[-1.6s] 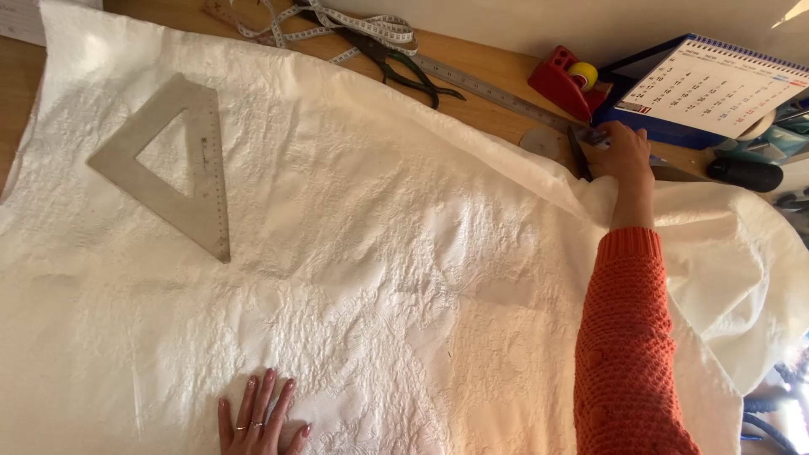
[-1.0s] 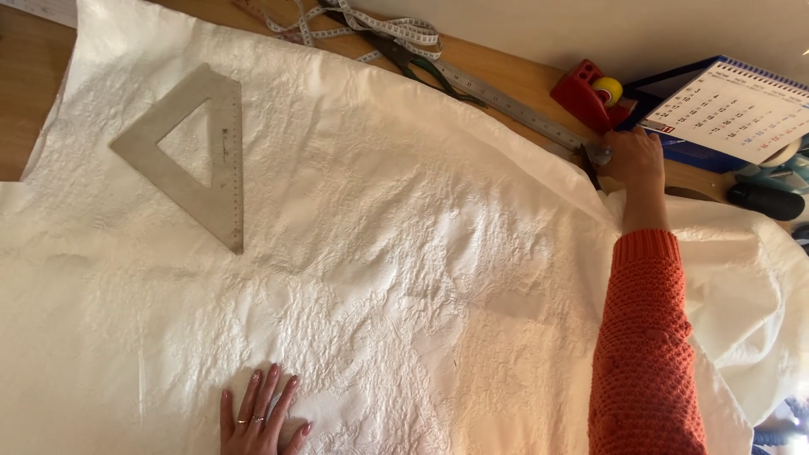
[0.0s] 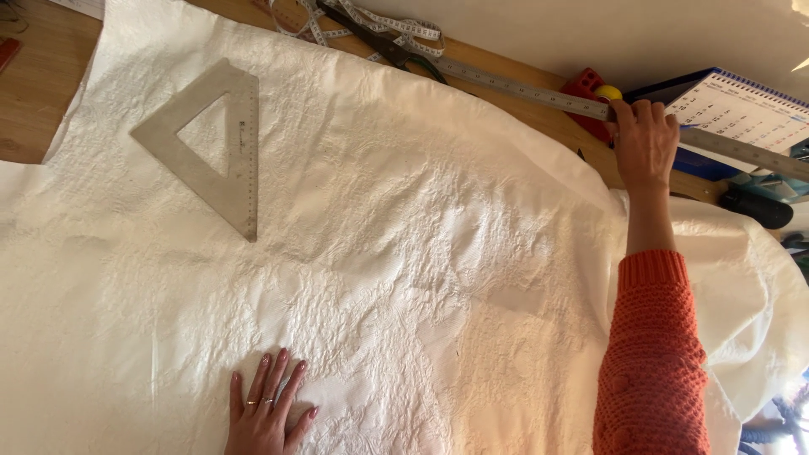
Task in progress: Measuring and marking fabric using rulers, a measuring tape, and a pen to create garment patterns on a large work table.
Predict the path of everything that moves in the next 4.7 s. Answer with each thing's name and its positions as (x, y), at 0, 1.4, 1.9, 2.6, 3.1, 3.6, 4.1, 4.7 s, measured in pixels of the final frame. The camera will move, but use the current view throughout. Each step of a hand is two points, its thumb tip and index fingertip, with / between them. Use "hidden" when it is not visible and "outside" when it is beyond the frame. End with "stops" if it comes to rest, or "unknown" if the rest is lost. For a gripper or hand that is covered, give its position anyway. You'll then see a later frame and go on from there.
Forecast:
long steel ruler: (594, 110) hidden outside outside outside outside outside outside
left hand: (314, 408)/(302, 365) outside outside outside outside outside outside outside/(88, 454)

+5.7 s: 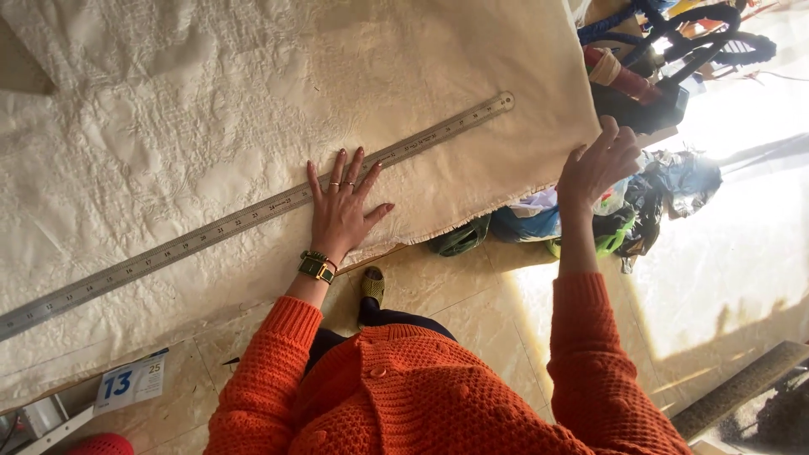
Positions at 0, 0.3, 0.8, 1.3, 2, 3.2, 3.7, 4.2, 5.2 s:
long steel ruler: (234, 224) (238, 220) (191, 243) (229, 225) (225, 286) (237, 271) (269, 258) (251, 262) (141, 302)
blue pen: (449, 192) (487, 190) (440, 165) (318, 190) (397, 220) (405, 213) (400, 247) (400, 243) outside
left hand: (395, 205)/(381, 162) (395, 204)/(381, 163) (361, 209)/(345, 173) (52, 367)/outside (8, 401)/outside (14, 387)/outside (12, 390)/outside (20, 383)/outside outside
right hand: (578, 149)/(599, 126) (419, 199)/(430, 164) (400, 191)/(383, 163) (323, 209)/(291, 192) (390, 234)/(369, 213) (383, 234)/(370, 210) (386, 231)/(378, 211) (384, 229)/(378, 210) outside

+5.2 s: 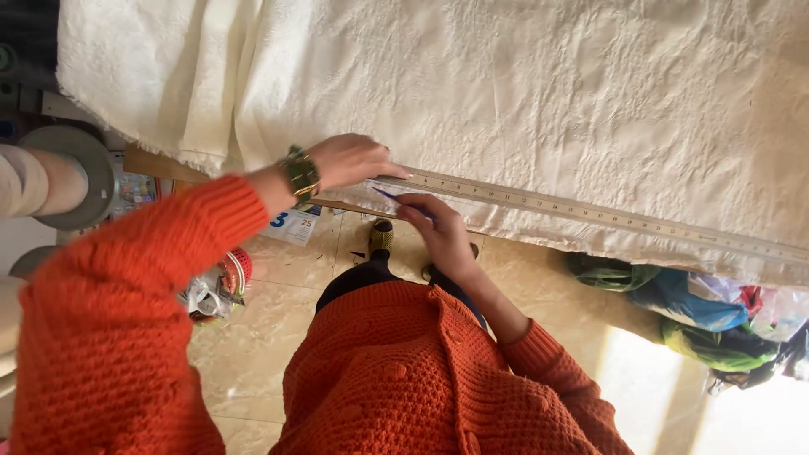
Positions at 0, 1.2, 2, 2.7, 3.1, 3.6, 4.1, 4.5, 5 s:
long steel ruler: (556, 206) (598, 208) (634, 222) (653, 226) (634, 226) (669, 228) (653, 229) (673, 228) (649, 221)
blue pen: (404, 203) (515, 230) (691, 257) (800, 271) (776, 270) outside outside (793, 261) (686, 231)
left hand: (367, 171)/(403, 180) (455, 190)/(454, 192) (540, 204)/(534, 212) (624, 219)/(628, 229) (706, 235)/(737, 248) (728, 242)/(728, 250) (740, 247)/(761, 258) (750, 260)/(763, 259) (555, 222)/(548, 194)
right hand: (401, 215)/(397, 202) (509, 232)/(511, 224) (691, 259)/(688, 250) (808, 269)/(796, 262) (786, 265)/(773, 262) outside outside outside (678, 247)/(681, 222)

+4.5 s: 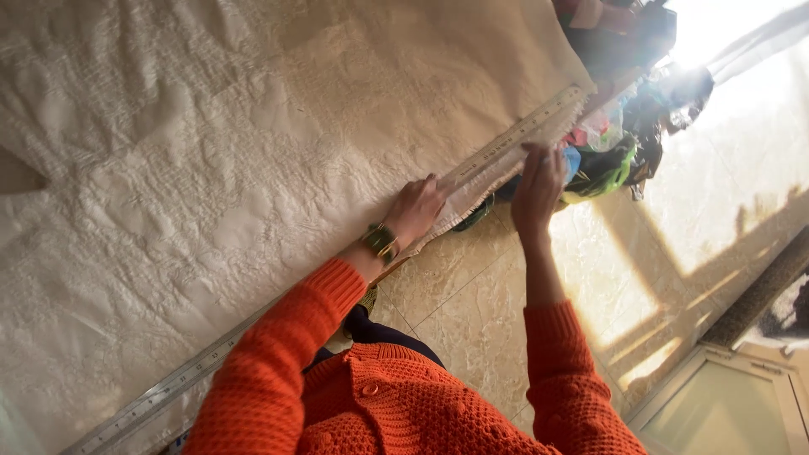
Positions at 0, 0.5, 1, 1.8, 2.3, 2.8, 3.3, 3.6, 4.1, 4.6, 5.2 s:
long steel ruler: (367, 235) (308, 283) (262, 330) (24, 446) outside outside outside outside outside stops
blue pen: (447, 198) (344, 260) (336, 264) outside outside outside outside outside outside stops
left hand: (442, 204)/(450, 194) (245, 351)/(208, 344) (202, 394)/(170, 385) outside outside outside outside outside outside outside outside
right hand: (531, 150)/(519, 148) (353, 276)/(333, 258) (352, 280)/(329, 265) outside outside outside outside stops

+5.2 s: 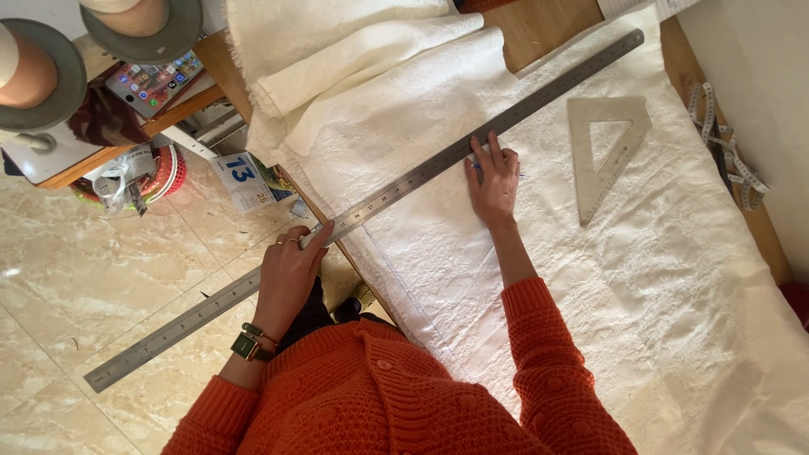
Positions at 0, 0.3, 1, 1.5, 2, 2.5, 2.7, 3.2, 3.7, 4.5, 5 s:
long steel ruler: (379, 201) (381, 199) (375, 203) (377, 201) (379, 203) (380, 201) (383, 200) (407, 182) (436, 163) (467, 146) (462, 149)
blue pen: (487, 168) (489, 168) (490, 167) (457, 162) (364, 189) (501, 107) (477, 123) (524, 91) (561, 65) (628, 28) (631, 21)
left hand: (323, 247)/(331, 224) (329, 248)/(332, 223) (424, 236)/(416, 199) (433, 237)/(412, 191) (432, 238)/(420, 195) (436, 234)/(415, 190) (443, 209)/(429, 181) (458, 184)/(460, 149) (503, 143)/(510, 127) (530, 141)/(535, 104) (563, 122)/(554, 94)
right hand: (467, 159)/(472, 139) (468, 159)/(473, 138) (469, 158)/(474, 136) (465, 153)/(448, 148) (362, 180)/(358, 189) (494, 98)/(496, 107) (476, 110)/(474, 119) (527, 76)/(520, 87) (564, 49)/(555, 65) (637, 8)/(627, 25) (640, 2)/(629, 20)

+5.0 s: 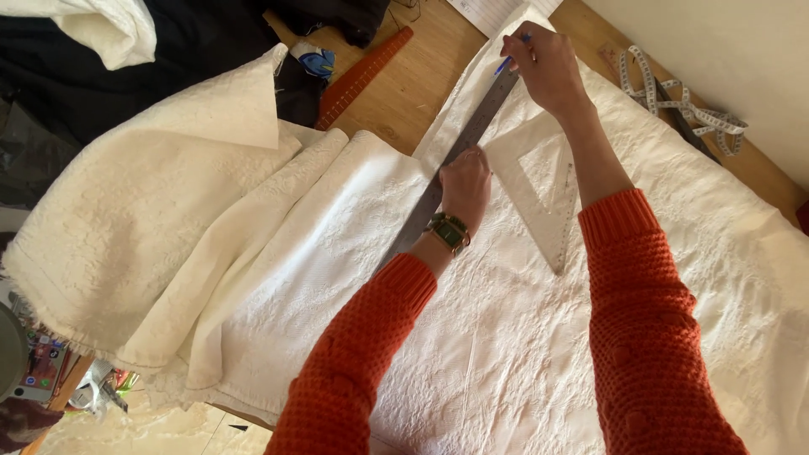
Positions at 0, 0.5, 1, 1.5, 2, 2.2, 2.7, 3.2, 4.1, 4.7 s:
long steel ruler: (396, 249) (389, 259) (390, 253) (377, 265) (352, 334) (354, 340) outside outside outside outside
blue pen: (509, 58) (497, 83) (521, 45) (542, 206) (561, 365) (524, 394) outside outside outside outside
left hand: (489, 175)/(465, 150) (460, 153)/(494, 106) (459, 152)/(492, 105) (470, 207)/(472, 165) outside outside outside outside outside outside
right hand: (509, 37)/(507, 56) (495, 67)/(492, 85) (521, 24)/(518, 45) (559, 241)/(557, 241) (563, 376)/(556, 358) (523, 400)/(516, 381) outside outside outside outside

